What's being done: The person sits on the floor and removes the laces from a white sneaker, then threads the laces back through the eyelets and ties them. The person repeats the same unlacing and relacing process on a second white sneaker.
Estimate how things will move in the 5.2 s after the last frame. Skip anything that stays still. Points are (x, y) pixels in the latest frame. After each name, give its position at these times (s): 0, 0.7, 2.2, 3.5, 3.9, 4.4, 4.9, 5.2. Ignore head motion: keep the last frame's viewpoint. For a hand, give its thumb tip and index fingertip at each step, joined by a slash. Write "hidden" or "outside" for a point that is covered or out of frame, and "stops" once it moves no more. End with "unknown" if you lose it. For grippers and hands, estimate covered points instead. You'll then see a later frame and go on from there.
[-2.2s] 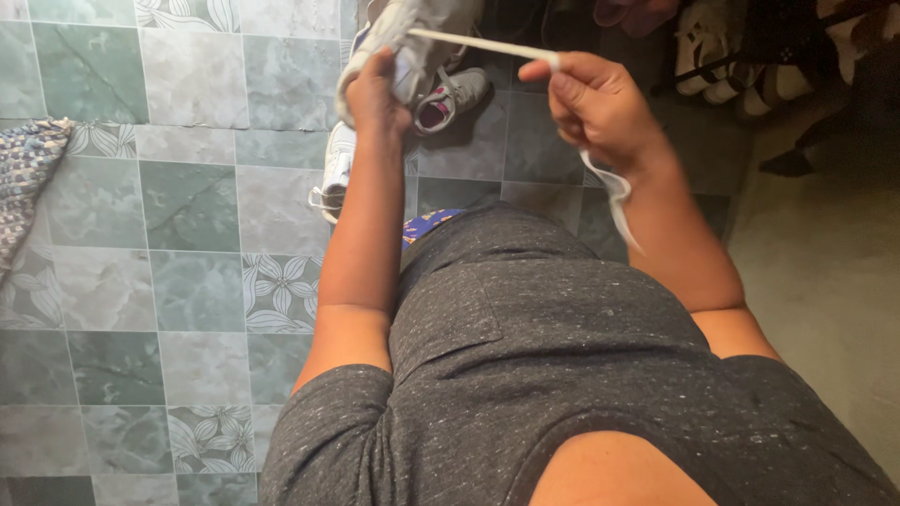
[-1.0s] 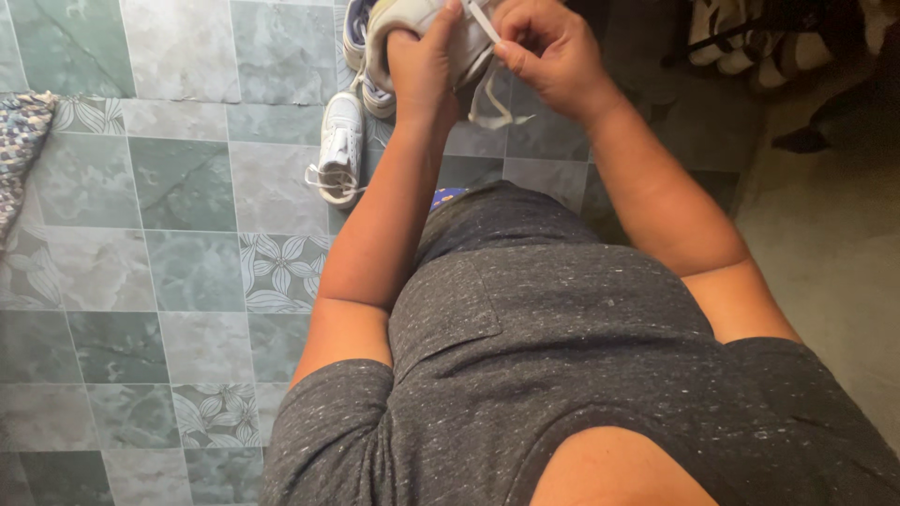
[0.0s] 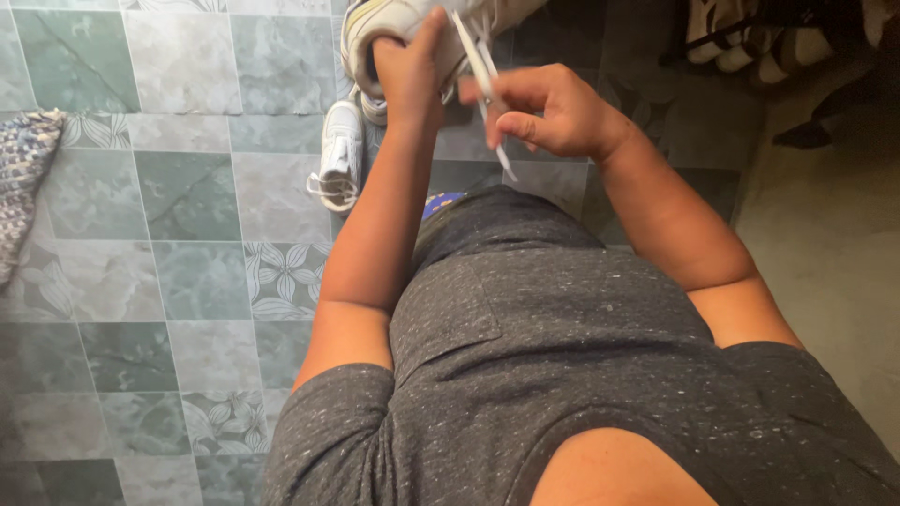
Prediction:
white sneaker: (429, 21) (445, 5) (426, 1) (470, 9) (475, 10) (467, 5) outside outside
white shoelace: (487, 84) (529, 22) (476, 121) (497, 48) (510, 50) (504, 72) (542, 60) (498, 78)
left hand: (436, 9)/(423, 6) (458, 19)/(429, 13) (434, 15)/(416, 9) (450, 27)/(440, 20) (450, 31)/(440, 21) (444, 18)/(432, 7) outside outside
right hand: (510, 120)/(487, 92) (568, 39)/(520, 39) (488, 131)/(486, 129) (505, 54)/(511, 47) (527, 45)/(509, 64) (524, 89)/(504, 103) (601, 84)/(564, 84) (531, 117)/(509, 100)

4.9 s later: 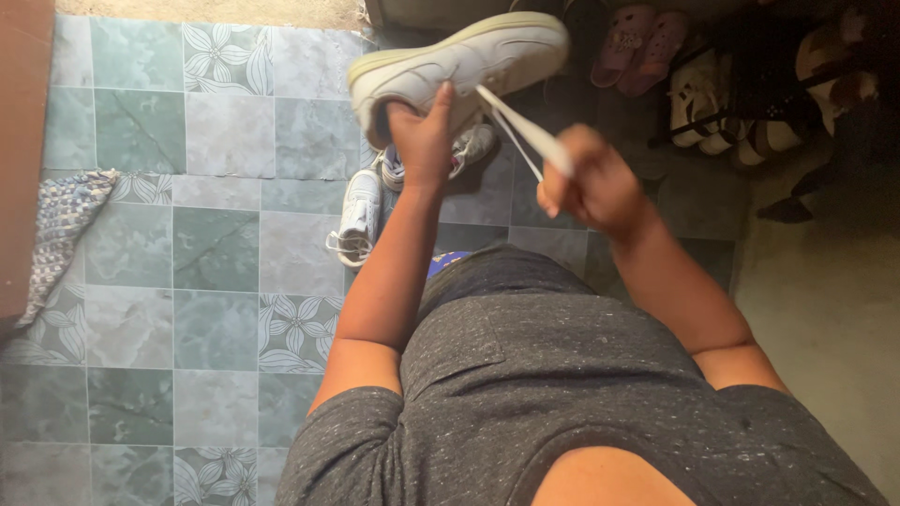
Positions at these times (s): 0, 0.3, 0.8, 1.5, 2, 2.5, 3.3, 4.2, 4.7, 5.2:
white sneaker: (457, 67) (462, 68) (469, 75) (472, 74) (489, 75) (486, 75) (449, 63) (397, 71) (399, 76) (404, 81)
white shoelace: (537, 138) (503, 153) (522, 165) (497, 115) (515, 130) (528, 108) (504, 116) (547, 106) (520, 144) (521, 150)
left hand: (447, 85)/(429, 77) (450, 93)/(428, 85) (478, 109)/(462, 98) (444, 95)/(442, 76) (476, 110)/(457, 86) (473, 104)/(452, 88) (430, 76)/(413, 66) (371, 75)/(377, 65) (369, 81)/(377, 73) (383, 82)/(385, 77)
right hand: (585, 157)/(555, 155) (530, 183)/(512, 170) (501, 139)/(509, 134) (525, 113)/(528, 101) (526, 115)/(527, 112) (544, 117)/(540, 116) (522, 140)/(518, 159) (608, 136)/(589, 151) (523, 168)/(524, 157) (546, 188)/(541, 167)

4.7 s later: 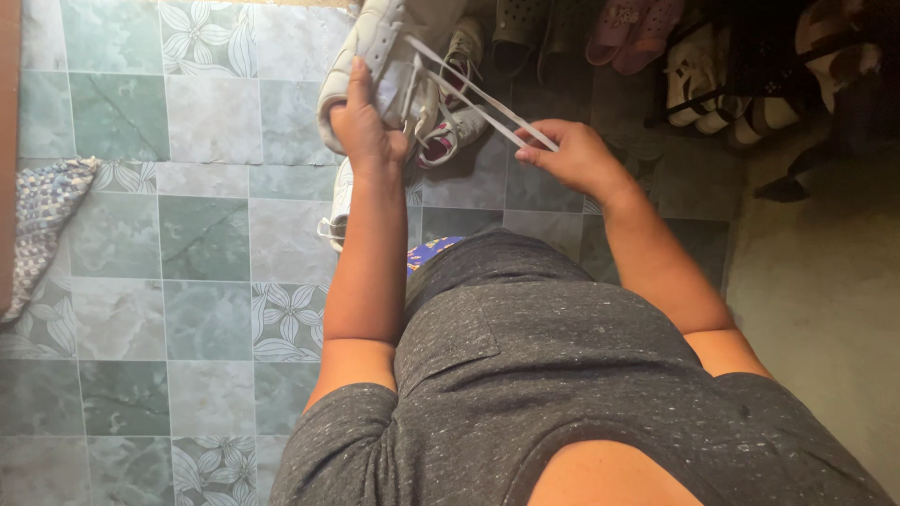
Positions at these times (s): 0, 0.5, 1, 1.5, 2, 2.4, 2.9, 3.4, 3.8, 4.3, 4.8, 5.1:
white sneaker: (385, 53) (391, 59) (477, 63) (484, 63) (474, 56) (466, 55) (433, 57) (432, 56) (448, 55) (389, 60) (475, 60) (477, 58)
white shoelace: (513, 124) (514, 130) (504, 116) (514, 120) (526, 88) (545, 99) (562, 85) (482, 83) (502, 107) (531, 184) (515, 107) (525, 87)
left hand: (355, 59)/(362, 51) (369, 60)/(371, 55) (470, 87)/(452, 66) (452, 80)/(440, 65) (442, 73)/(431, 58) (435, 74)/(423, 61) (419, 72)/(400, 65) (435, 78)/(412, 64) (455, 86)/(433, 73) (357, 77)/(362, 72) (445, 88)/(434, 66) (446, 86)/(436, 65)
right hand: (517, 149)/(518, 138) (541, 170)/(536, 148) (520, 81)/(532, 71) (534, 109)/(537, 100) (549, 98)/(548, 110) (588, 117)/(559, 122) (617, 113)/(575, 106) (560, 85)/(566, 63) (508, 81)/(520, 77) (592, 157)/(598, 160) (514, 80)/(534, 76) (541, 85)/(534, 89)

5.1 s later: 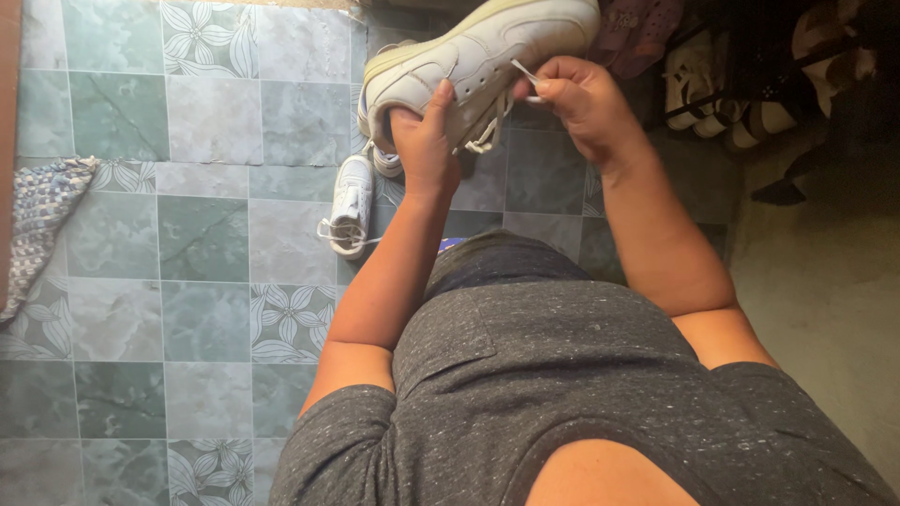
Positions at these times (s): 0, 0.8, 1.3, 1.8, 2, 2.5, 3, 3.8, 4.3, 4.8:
white sneaker: (475, 59) (444, 57) (417, 53) (401, 48) (370, 52) (445, 62) (464, 61) (451, 64) (395, 64) (342, 78)
white shoelace: (523, 87) (544, 92) (578, 83) (606, 64) (557, 103) (487, 77) (506, 105) (517, 94) (566, 106) (755, 97)
left hand: (445, 87)/(435, 66) (410, 69)/(403, 57) (381, 64)/(378, 53) (372, 57)/(373, 47) (345, 57)/(347, 50) (407, 72)/(406, 57) (416, 73)/(420, 57) (461, 91)/(440, 69) (402, 76)/(394, 70) (359, 79)/(348, 76)
right hand: (539, 86)/(533, 90) (591, 97)/(573, 123) (670, 107)/(621, 125) (670, 114)/(659, 98) (595, 132)/(580, 133) (516, 98)/(521, 82) (512, 99)/(523, 90) (517, 60)/(539, 55) (590, 108)/(583, 124) (883, 117)/(858, 136)

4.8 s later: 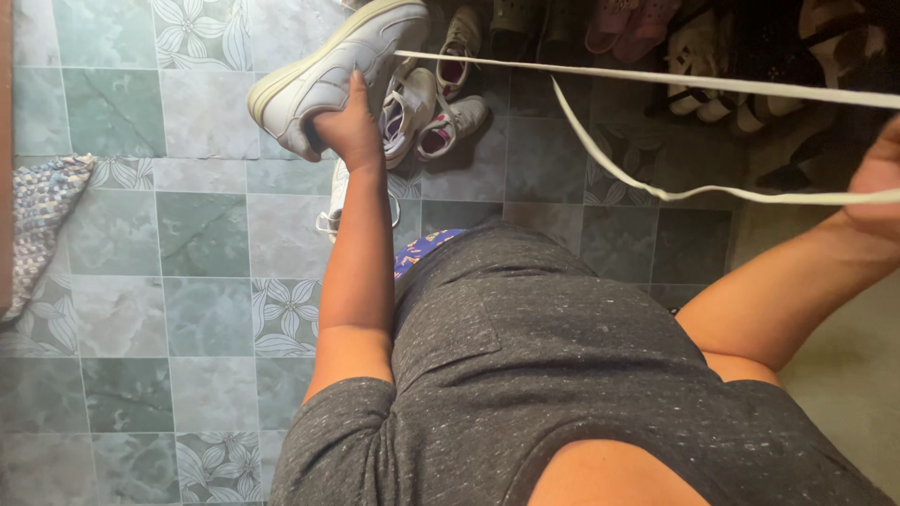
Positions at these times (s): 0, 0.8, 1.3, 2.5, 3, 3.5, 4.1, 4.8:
white sneaker: (340, 73) (458, 74) (433, 74) (435, 188) (410, 207) (425, 215) stops
white shoelace: (759, 90) (537, 150) (524, 158) (587, 232) (541, 206) (525, 183) (523, 184) (515, 176)
left hand: (358, 74)/(347, 71) (473, 95)/(458, 82) (441, 81)/(432, 77) (414, 201)/(421, 204) (403, 227)/(386, 243) (526, 220)/(514, 177) (514, 172)/(487, 187) (523, 171)/(517, 190)
right hand: (890, 109)/(864, 129) (513, 81)/(532, 83) (530, 111)/(538, 133) (616, 252)/(645, 246) (551, 229)/(560, 235) (546, 137)/(526, 158) (499, 230)/(486, 193) (548, 168)/(518, 181)

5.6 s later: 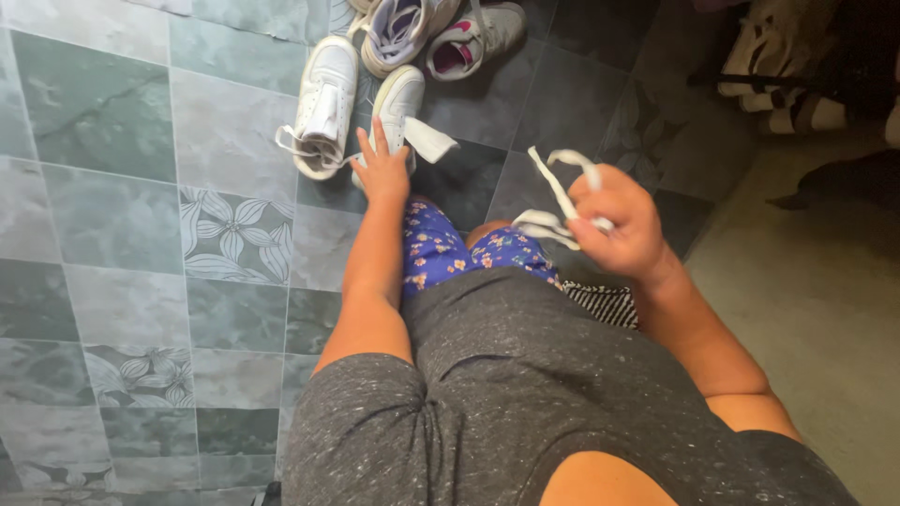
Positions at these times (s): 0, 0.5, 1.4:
white sneaker: (392, 119) (416, 113) (496, 83)
white shoelace: (570, 204) (537, 194) hidden
left hand: (402, 159)/(406, 155) (393, 141)/(404, 123) (473, 142)/(487, 96)
right hand: (574, 220)/(583, 224) (587, 185)/(573, 195) (482, 171)/(488, 132)

